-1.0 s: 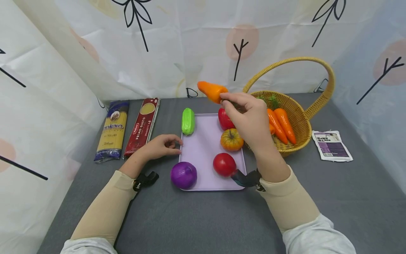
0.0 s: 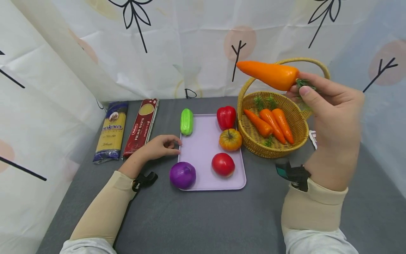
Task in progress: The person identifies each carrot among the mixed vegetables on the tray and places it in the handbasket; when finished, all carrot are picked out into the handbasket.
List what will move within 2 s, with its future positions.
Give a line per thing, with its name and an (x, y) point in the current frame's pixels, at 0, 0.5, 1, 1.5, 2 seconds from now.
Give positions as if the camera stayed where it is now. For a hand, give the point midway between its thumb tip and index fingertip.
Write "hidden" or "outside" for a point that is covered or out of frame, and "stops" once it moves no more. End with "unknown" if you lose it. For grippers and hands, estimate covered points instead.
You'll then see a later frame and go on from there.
orange carrot with green leaves: (273, 75) (297, 84) (297, 93) (269, 110) (257, 117)
right hand: (301, 81) (334, 91) (327, 100) (289, 111) (268, 118)

